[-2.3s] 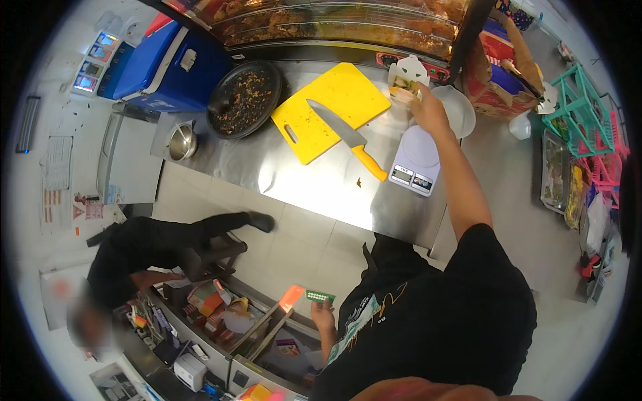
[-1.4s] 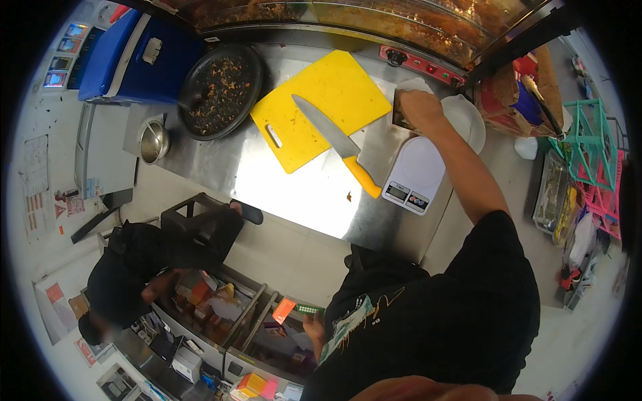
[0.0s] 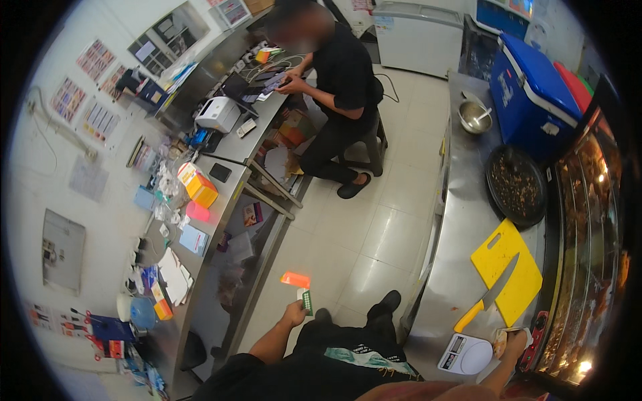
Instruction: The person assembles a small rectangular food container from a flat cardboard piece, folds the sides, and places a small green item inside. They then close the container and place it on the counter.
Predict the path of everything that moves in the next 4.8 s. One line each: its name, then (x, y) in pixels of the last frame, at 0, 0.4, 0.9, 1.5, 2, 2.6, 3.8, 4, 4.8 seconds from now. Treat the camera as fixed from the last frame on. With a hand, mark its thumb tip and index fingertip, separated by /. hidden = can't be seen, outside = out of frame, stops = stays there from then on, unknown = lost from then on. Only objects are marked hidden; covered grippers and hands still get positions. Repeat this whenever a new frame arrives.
yellow, white and green cardboard carton: (299, 289) (268, 321) (251, 339) (227, 303) (215, 291) (195, 303) (184, 339) (183, 341) (158, 323)
small green food piece: hidden hidden (318, 290) (202, 244) (123, 304) hidden hidden hidden hidden
left hand: (306, 312)/(302, 309) (282, 337)/(280, 334) (265, 349)/(265, 348) (235, 324)/(235, 320) (219, 315)/(222, 311) (199, 326)/(203, 323) (177, 318)/(174, 320) (176, 318)/(172, 321) (141, 299)/(155, 298)
right hand: (514, 334)/(517, 338) (523, 343)/(526, 342) (325, 297)/(327, 294) (206, 249)/(209, 247) (125, 306)/(122, 301) (94, 351)/(94, 349) (230, 335)/(239, 337) (212, 326)/(221, 326) (160, 311)/(165, 301)

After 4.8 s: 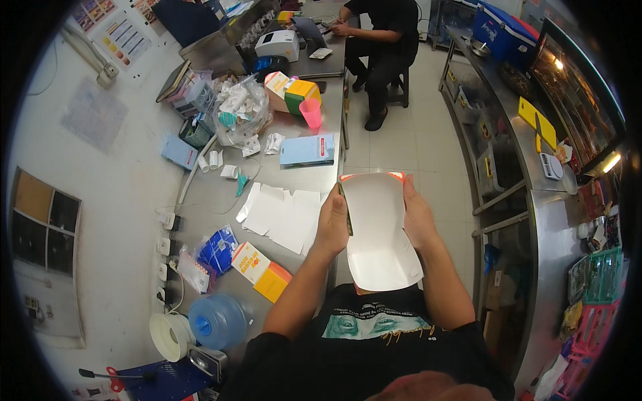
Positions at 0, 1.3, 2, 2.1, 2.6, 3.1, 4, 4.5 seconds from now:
yellow, white and green cardboard carton: (379, 233) (366, 252) (345, 230) (346, 228) (344, 238) (361, 251) (333, 242) (347, 230)
left hand: (343, 188)/(364, 178) (355, 222)/(361, 217) (327, 224)/(330, 221) (329, 226)/(329, 220) (335, 252)/(330, 233) (339, 232)/(340, 216) (323, 247)/(334, 243) (352, 267)/(329, 234)
right hand: (410, 173)/(378, 181) (375, 213)/(372, 223) (365, 229)/(366, 218) (362, 231)/(360, 218) (356, 243)/(361, 225) (353, 233)/(354, 224) (360, 244)/(357, 225) (359, 226)/(355, 209)

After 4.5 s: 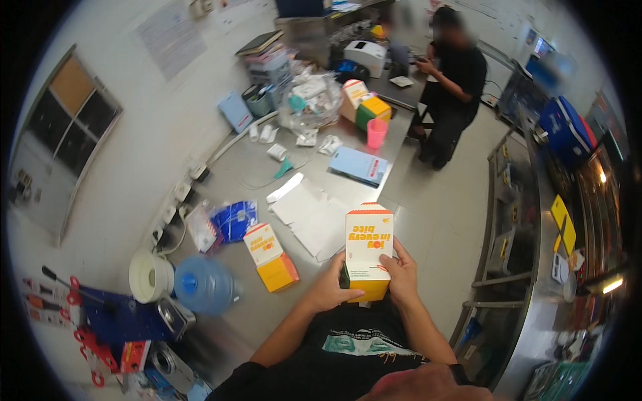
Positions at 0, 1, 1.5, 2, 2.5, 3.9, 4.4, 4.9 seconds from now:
yellow, white and green cardboard carton: (368, 253) (264, 257) (267, 261) (273, 267) stops
left hand: (362, 289)/(353, 249) (274, 275)/(262, 267) (272, 277)/(262, 267) (255, 274)/(250, 268) (342, 213)/(346, 200) (448, 366)/(445, 364) (423, 399)/(422, 394) outside
right hand: (384, 254)/(386, 237) (281, 273)/(283, 258) (283, 277)/(281, 259) (332, 254)/(334, 242) (404, 371)/(400, 378) outside unknown

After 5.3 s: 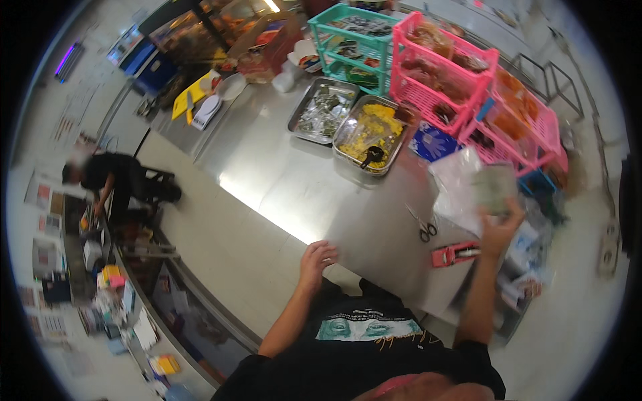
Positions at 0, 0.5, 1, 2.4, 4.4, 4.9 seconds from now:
clear tub of green powder: (495, 190) (255, 271) (213, 277) (164, 145) (177, 120) (182, 119)
clear plastic tub lid: (495, 186) (250, 271) (198, 277) (228, 144) stops
small metal spoon: hidden hidden hidden (163, 144) (181, 110) (183, 111)
left hand: (317, 248)/(324, 243) (235, 269)/(254, 253) (206, 282)/(216, 264) (154, 145)/(166, 136) (169, 116)/(181, 111) (172, 116)/(185, 110)
right hand: (482, 208)/(507, 199) (259, 296)/(260, 264) (215, 291)/(206, 264) (161, 141)/(166, 140) (182, 108)/(184, 110) (186, 106)/(187, 108)

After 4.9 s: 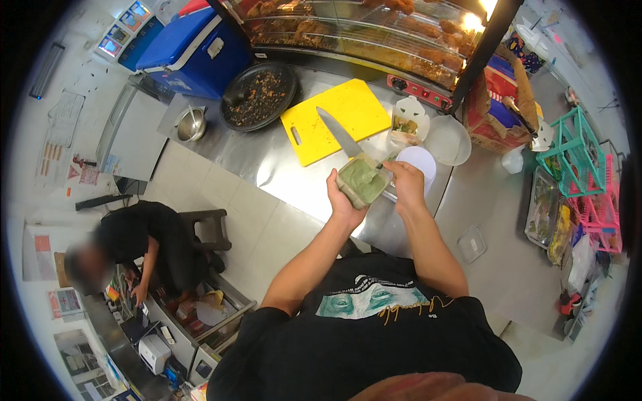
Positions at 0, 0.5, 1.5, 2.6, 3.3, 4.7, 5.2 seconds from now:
clear tub of green powder: (362, 180) (344, 181) (347, 236) (475, 339) (544, 312) (560, 299) hidden
clear plastic tub lid: (471, 244) (471, 244) (471, 244) (462, 313) (535, 303) (560, 297) hidden
small metal spoon: (376, 171) (408, 116) (333, 230) hidden hidden hidden hidden
left hand: (333, 170)/(361, 159) (317, 176)/(344, 163) (309, 237)/(328, 217) (436, 304)/(459, 288) (523, 286)/(526, 288) (397, 352)/(394, 351) (364, 348)/(367, 346)
right hand: (386, 162)/(385, 165) (414, 113)/(416, 111) (360, 219)/(365, 212) (453, 329)/(478, 296) (520, 312)/(542, 288) (509, 247)/(511, 239) (418, 134)/(423, 119)

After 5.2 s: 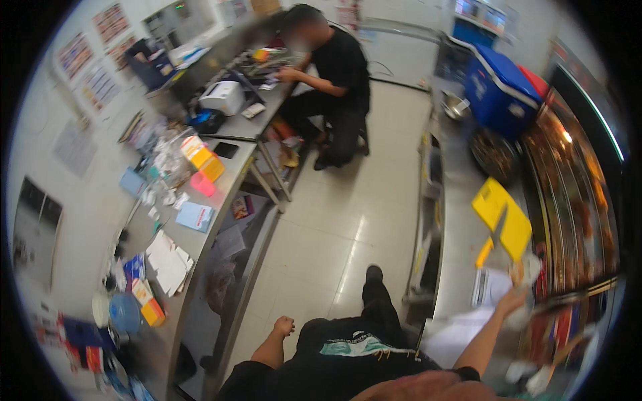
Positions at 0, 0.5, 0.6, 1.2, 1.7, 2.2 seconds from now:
white and blue paper food cup: (525, 271) (525, 269) (529, 266) (383, 224) (297, 214) (250, 110)
left hand: (289, 320)/(290, 322) (312, 278)/(312, 282) (323, 272)/(323, 276) (330, 241)/(349, 238) (287, 234)/(296, 225) (215, 270)/(212, 276)
right hand: (511, 286)/(522, 284) (516, 275)/(516, 282) (520, 275)/(520, 284) (403, 243)/(403, 239) (304, 233)/(319, 190) (250, 124)/(271, 104)

